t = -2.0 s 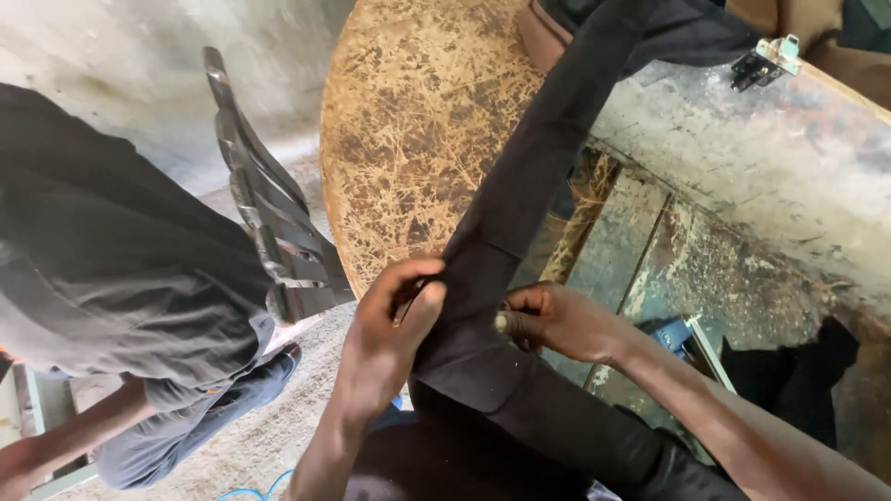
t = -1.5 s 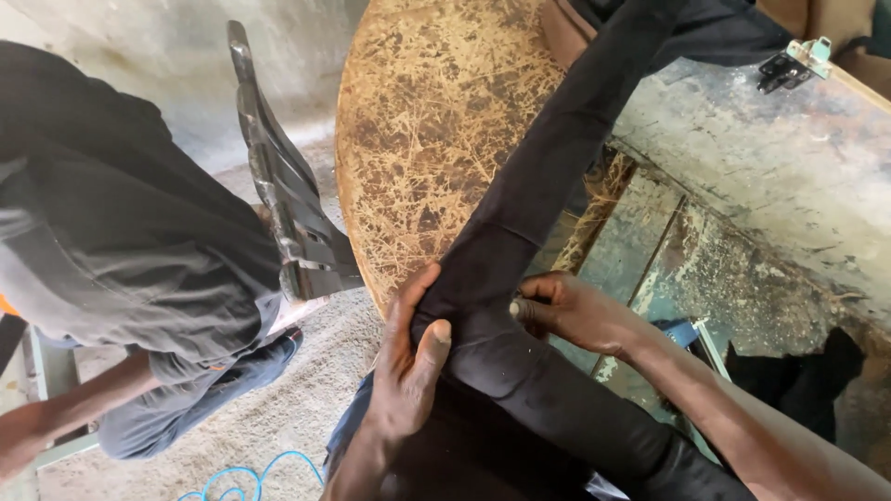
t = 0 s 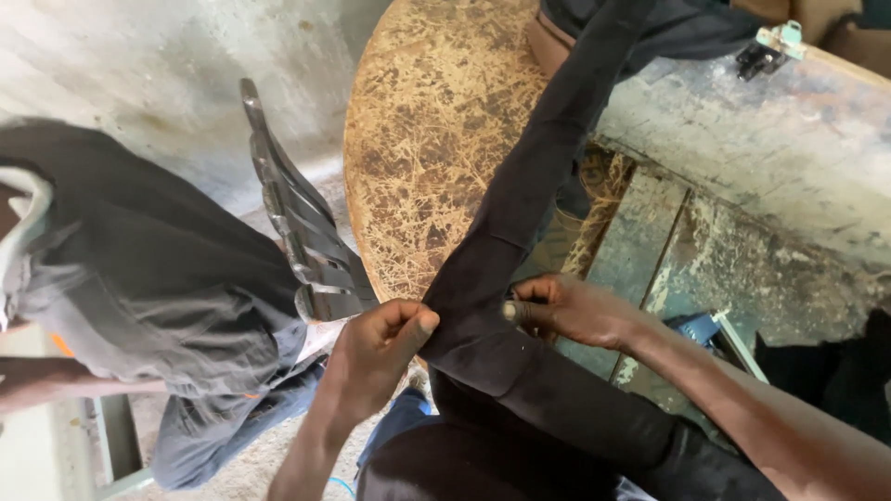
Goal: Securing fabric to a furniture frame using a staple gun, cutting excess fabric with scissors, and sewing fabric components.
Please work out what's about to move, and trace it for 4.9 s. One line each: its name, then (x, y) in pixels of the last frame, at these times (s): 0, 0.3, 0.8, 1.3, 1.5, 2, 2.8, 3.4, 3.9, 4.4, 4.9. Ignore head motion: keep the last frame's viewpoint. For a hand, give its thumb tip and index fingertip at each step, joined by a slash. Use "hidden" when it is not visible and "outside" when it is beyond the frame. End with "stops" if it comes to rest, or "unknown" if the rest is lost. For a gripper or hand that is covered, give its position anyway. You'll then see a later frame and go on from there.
left hand: (431, 313)/(427, 335) (450, 328)/(443, 304) (453, 316)/(443, 337) (455, 321)/(437, 277) (474, 316)/(446, 259) (508, 321)/(466, 245) (499, 312)/(513, 290) (482, 325)/(507, 312) (479, 330)/(499, 307) (484, 324)/(503, 306) (485, 322)/(505, 308)
right hand: (501, 309)/(525, 332) (500, 311)/(524, 332) (499, 312)/(523, 333) (498, 312)/(502, 330) (498, 311)/(498, 328) (490, 314)/(493, 322) (496, 316)/(494, 319) (520, 333)/(514, 319) (515, 334)/(503, 324) (521, 327)/(523, 331) (533, 338)/(507, 331)

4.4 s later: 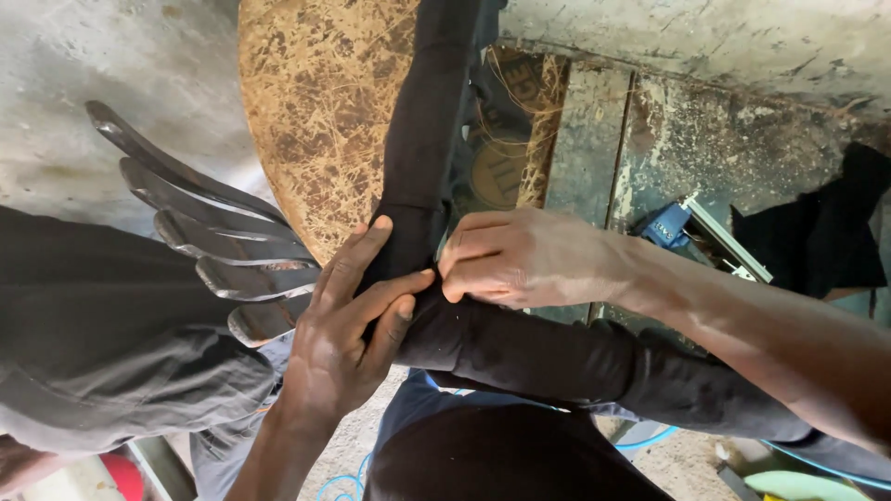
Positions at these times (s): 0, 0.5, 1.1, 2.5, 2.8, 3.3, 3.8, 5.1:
blue pneumatic staple gun: (693, 237) (693, 237) (693, 237) (693, 237) (693, 237) (705, 239) hidden (541, 205)
left hand: (407, 300)/(427, 273) (407, 298)/(429, 275) (407, 292)/(430, 271) (431, 320)/(444, 284) (435, 320)/(440, 291) (467, 304)/(464, 280) (470, 287)/(456, 266) (439, 238)/(454, 230)
right hand: (460, 285)/(459, 291) (479, 291)/(453, 291) (465, 285)/(451, 276) (479, 276)/(456, 256) (622, 194)/(616, 198) (679, 270)/(710, 234) unknown

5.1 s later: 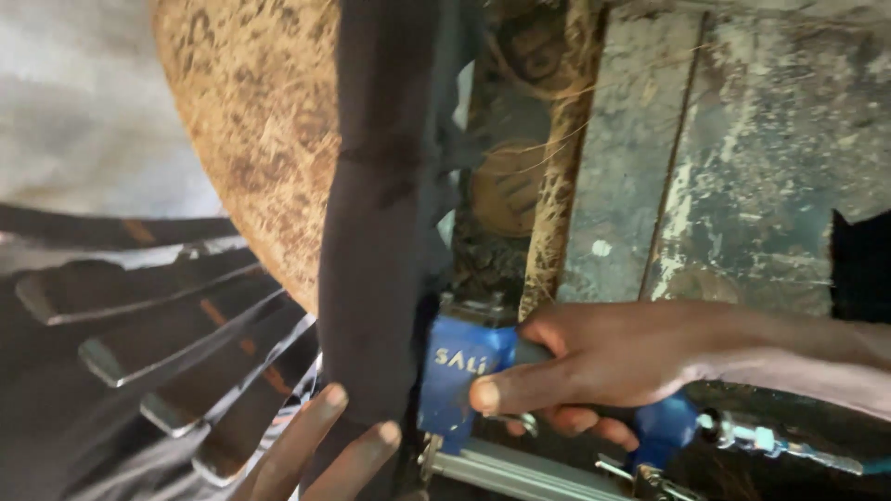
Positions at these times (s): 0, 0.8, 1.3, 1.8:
blue pneumatic staple gun: (536, 404) (756, 480) outside outside
left hand: (390, 458)/(409, 449) outside/(318, 391) outside/(306, 436) outside/(336, 437)
right hand: (479, 387)/(538, 431) (867, 440)/(685, 496) outside (575, 485)/outside

